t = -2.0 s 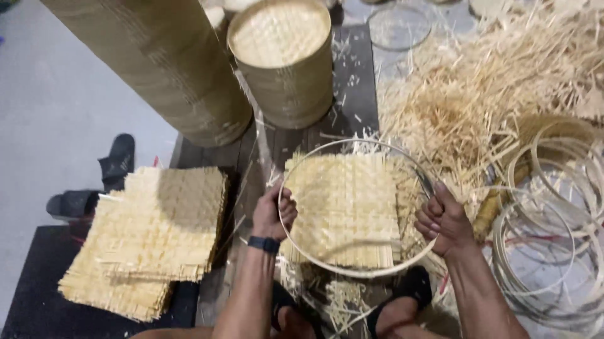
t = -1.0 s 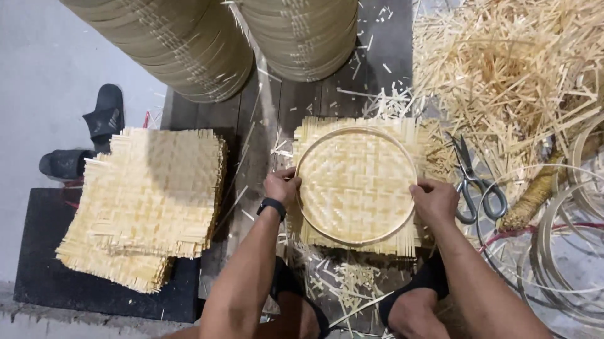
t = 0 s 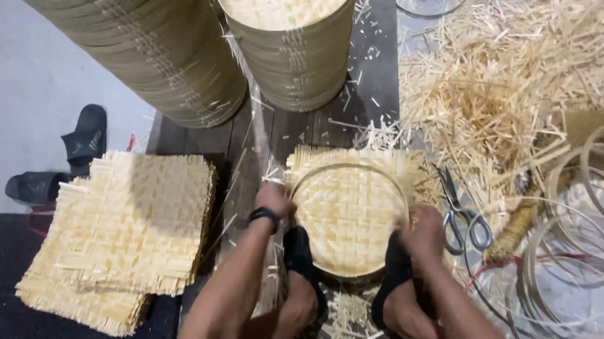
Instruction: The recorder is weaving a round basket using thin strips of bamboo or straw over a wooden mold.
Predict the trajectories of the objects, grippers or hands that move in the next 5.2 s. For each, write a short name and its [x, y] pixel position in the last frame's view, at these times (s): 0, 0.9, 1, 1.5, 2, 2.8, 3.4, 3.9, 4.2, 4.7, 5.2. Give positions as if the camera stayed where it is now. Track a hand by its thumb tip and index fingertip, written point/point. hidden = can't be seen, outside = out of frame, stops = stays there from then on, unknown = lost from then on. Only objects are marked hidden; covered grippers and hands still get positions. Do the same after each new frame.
thin bamboo hoop: [349, 219] [354, 214] [353, 232] [350, 228] [346, 227] [343, 225] [341, 239] [354, 235] [356, 239] [352, 236] [354, 233]
woven bamboo mat: [351, 213] [354, 213] [354, 232] [350, 227] [347, 227] [344, 225] [342, 238] [355, 235] [357, 239] [353, 236] [354, 233]
round wooden mold: hidden hidden hidden hidden hidden hidden [341, 239] [354, 235] [356, 239] [352, 236] [354, 233]
large metal scissors: [458, 210] [458, 210] [458, 210] [458, 210] [458, 210] [458, 210] [458, 210] [464, 208] [455, 237] [425, 234] [427, 222]
left hand: [298, 197]/[293, 189] [346, 156]/[338, 166] [343, 163]/[336, 171] [338, 160]/[326, 166] [297, 176]/[300, 172] [275, 204]/[285, 207] [305, 206]/[283, 202] [391, 230]/[356, 197] [392, 238]/[360, 200] [388, 240]/[360, 198] [386, 253]/[369, 204]
right hand: [391, 222]/[401, 210] [361, 166]/[361, 167] [369, 172]/[369, 174] [385, 179]/[384, 202] [401, 174]/[413, 173] [405, 219]/[400, 226] [420, 238]/[418, 232] [444, 239]/[465, 222] [450, 268]/[454, 259] [420, 251]/[430, 246] [423, 244]/[435, 237]

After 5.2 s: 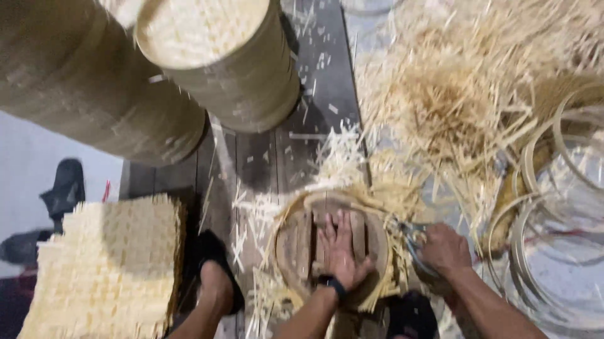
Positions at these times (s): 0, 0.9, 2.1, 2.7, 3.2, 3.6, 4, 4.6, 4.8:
thin bamboo hoop: [332, 250] [333, 261] [335, 249] [332, 256] [338, 253] [338, 255] [335, 253] [339, 257] [342, 258]
round wooden mold: [332, 250] [333, 261] [335, 249] [332, 256] [338, 255] [339, 256] [335, 253] [339, 257] [342, 259]
large metal scissors: [404, 230] [394, 228] [409, 221] [389, 223] [386, 214] [387, 214] [384, 214] [408, 224] [404, 222]
left hand: [369, 266]/[343, 217] [339, 276]/[366, 240] [359, 295]/[351, 246] [370, 243]/[321, 220] [370, 275]/[343, 222] [360, 289]/[355, 232] [374, 244]/[329, 227] [372, 271]/[340, 232] [371, 285]/[348, 236]
right hand: [414, 248]/[427, 238] [398, 232]/[410, 216] [411, 232]/[419, 220] [396, 240]/[408, 225] [395, 227]/[410, 218] [403, 227]/[414, 221] [404, 229]/[411, 219] [416, 233]/[420, 231] [401, 231]/[411, 225]

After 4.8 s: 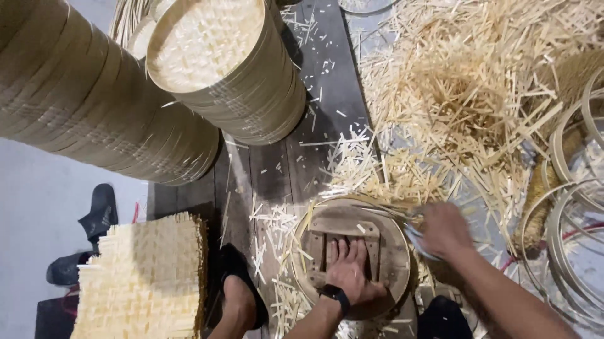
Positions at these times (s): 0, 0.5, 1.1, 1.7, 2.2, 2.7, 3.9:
thin bamboo hoop: [353, 259] [356, 261] [348, 262] [350, 266] [347, 271] [351, 252] [298, 215]
round wooden mold: [353, 260] [357, 262] [348, 262] [350, 266] [346, 271] [350, 252] [392, 268]
large metal scissors: [412, 219] [399, 211] [450, 208] [455, 216] stops
left hand: [383, 284]/[357, 236] [371, 298]/[366, 249] [354, 201]/[349, 198] [361, 198]/[356, 196] [300, 228]/[296, 228] [306, 283]/[304, 283] [229, 198]/[244, 201]
right hand: [411, 228]/[421, 221] [425, 224]/[422, 213] [446, 244]/[459, 226] [396, 249]/[400, 250] [399, 279]/[402, 280] [399, 283]/[402, 284] [419, 272]/[393, 255]

